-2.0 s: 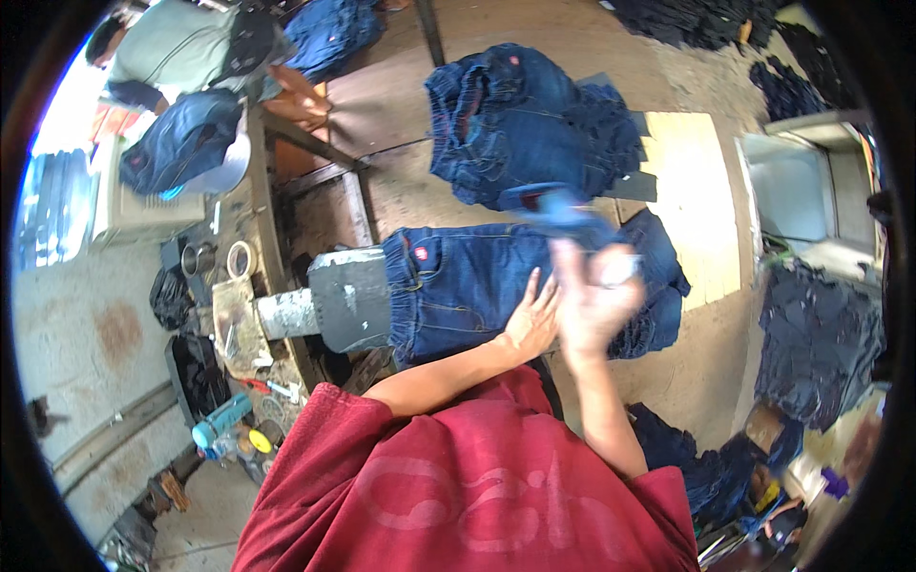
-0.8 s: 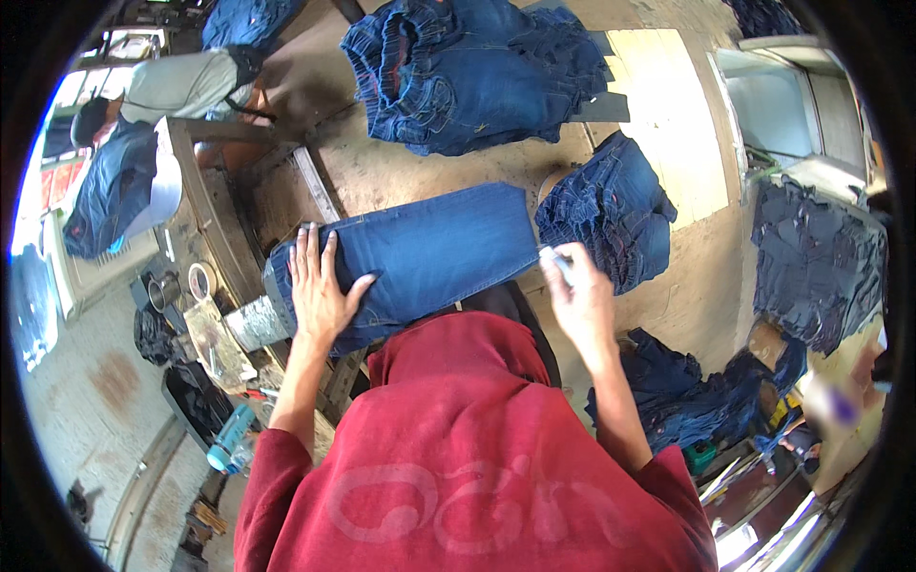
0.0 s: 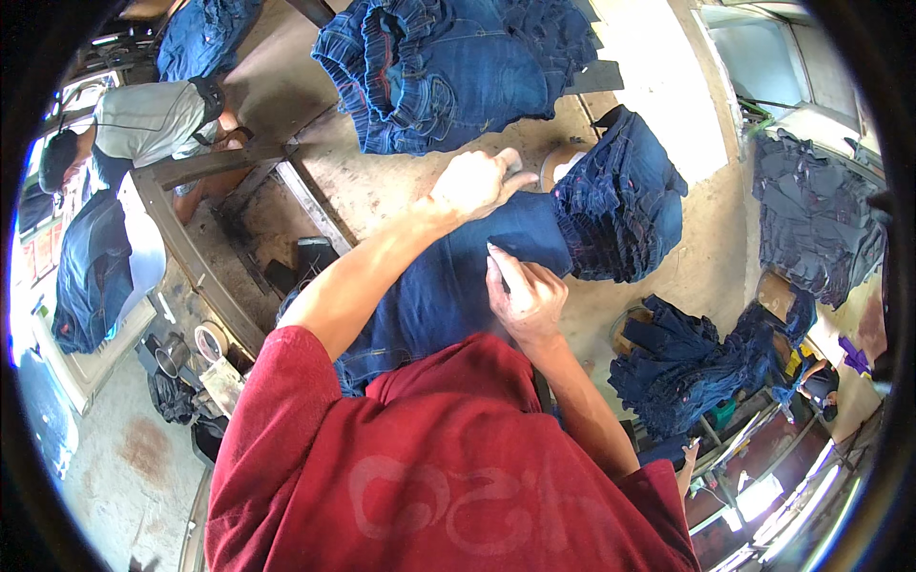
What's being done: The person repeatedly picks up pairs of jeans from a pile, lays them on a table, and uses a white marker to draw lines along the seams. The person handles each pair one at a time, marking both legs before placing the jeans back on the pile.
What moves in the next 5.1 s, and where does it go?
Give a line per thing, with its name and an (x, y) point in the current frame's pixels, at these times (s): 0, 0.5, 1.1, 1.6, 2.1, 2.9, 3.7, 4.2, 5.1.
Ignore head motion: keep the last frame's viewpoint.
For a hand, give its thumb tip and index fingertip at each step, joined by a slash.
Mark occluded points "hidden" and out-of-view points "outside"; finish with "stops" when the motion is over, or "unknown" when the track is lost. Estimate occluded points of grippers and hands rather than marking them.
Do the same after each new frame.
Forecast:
white marker: (495, 263) (509, 291) (496, 251) (496, 242) (504, 250) (509, 257) (565, 246) (607, 235) (408, 284)
left hand: (534, 182)/(512, 166) (520, 165)/(517, 142) (516, 167)/(513, 147) (517, 165)/(515, 146) (518, 164)/(515, 146) (516, 164)/(517, 146) (521, 167)/(510, 150) (406, 274)/(397, 263) (405, 261)/(399, 253)
right hand: (495, 262)/(494, 247) (509, 297)/(505, 282) (497, 258)/(495, 251) (499, 246)/(498, 245) (508, 258)/(506, 251) (509, 259)/(510, 260) (557, 246)/(557, 224) (587, 218)/(586, 226) (412, 293)/(408, 286)

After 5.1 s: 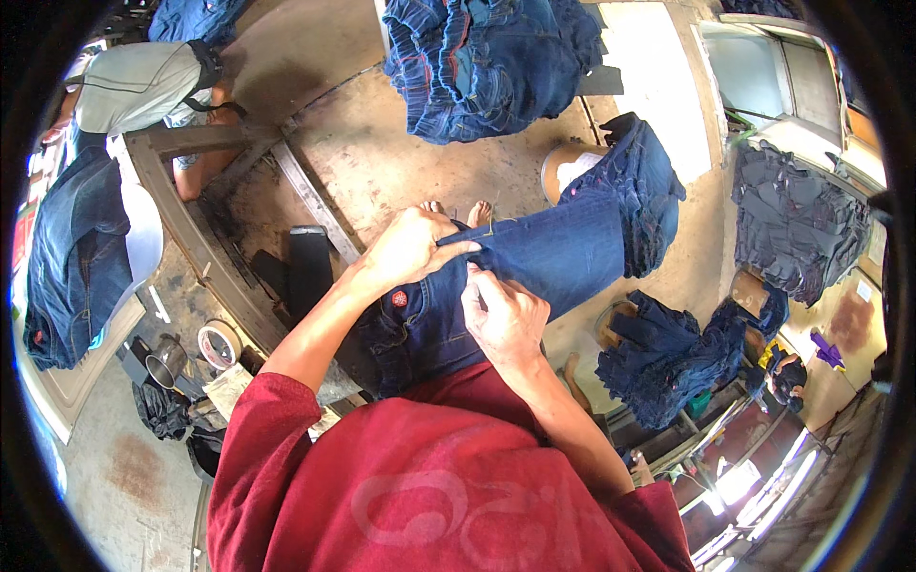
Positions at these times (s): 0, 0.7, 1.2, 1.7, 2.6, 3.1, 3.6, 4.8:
blue jeans: (494, 267) (503, 258) (508, 258) (508, 254) (512, 259) (498, 270) (502, 264) (505, 263)
white marker: (475, 276) (482, 268) (484, 273) (488, 272) (484, 267) (488, 296) (489, 283) (493, 281)
right hand: (479, 286)/(476, 278) (479, 276)/(483, 276) (484, 278)/(486, 279) (487, 279)/(488, 273) (485, 278)/(489, 279) (485, 297)/(485, 289) (487, 292)/(488, 289) (495, 291)/(493, 286)

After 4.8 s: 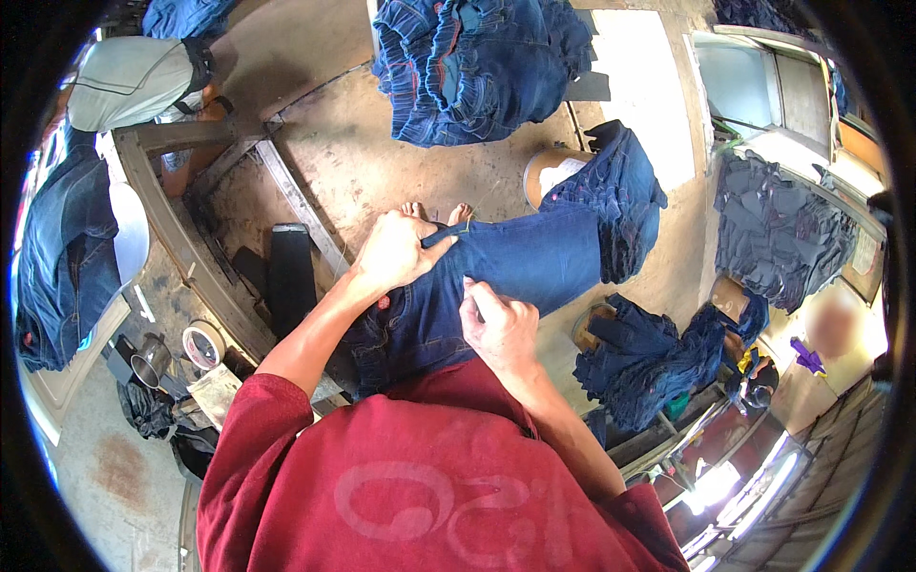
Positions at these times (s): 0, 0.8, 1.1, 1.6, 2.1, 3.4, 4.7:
blue jeans: (484, 270) (482, 264) (463, 288) (473, 289) (479, 272) (483, 290) (473, 290)
white marker: (471, 287) (475, 285) (553, 297) (546, 301) (540, 298) (530, 316) (529, 318)
left hand: (449, 244)/(429, 245) (450, 244)/(426, 239) (378, 311)/(320, 291) (393, 322)/(405, 310) (456, 307)/(468, 305) (436, 343)/(447, 330) (431, 345)/(435, 337)
right hand: (473, 297)/(472, 292) (480, 292)/(479, 285) (544, 294)/(541, 285) (545, 304)/(543, 297) (536, 303)/(537, 294) (533, 319)/(532, 311) (534, 324)/(530, 316)

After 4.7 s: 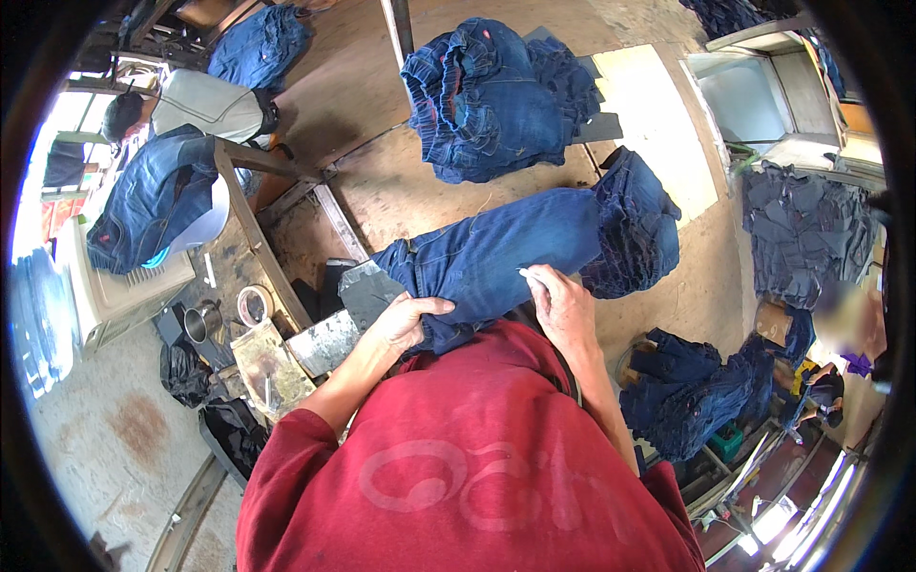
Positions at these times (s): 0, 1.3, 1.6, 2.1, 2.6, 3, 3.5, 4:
blue jeans: (484, 260) (481, 255) (477, 252) (474, 253) (483, 258) (484, 261) (480, 266) (522, 248)
white marker: (530, 275) (483, 273) (473, 277) (469, 278) (495, 287) (491, 292) (513, 240) (580, 220)
left hand: (447, 304)/(451, 299) (447, 279)/(449, 263) (447, 279)/(450, 266) (448, 278)/(450, 264) (445, 315)/(456, 297) (443, 319)/(456, 295) (443, 306)/(453, 286) (520, 237)/(491, 240)
right hand: (534, 279)/(530, 273) (485, 270)/(492, 269) (478, 280)/(480, 269) (474, 275)/(476, 264) (500, 292)/(503, 283) (495, 296)/(496, 285) (519, 251)/(520, 249) (580, 221)/(573, 226)

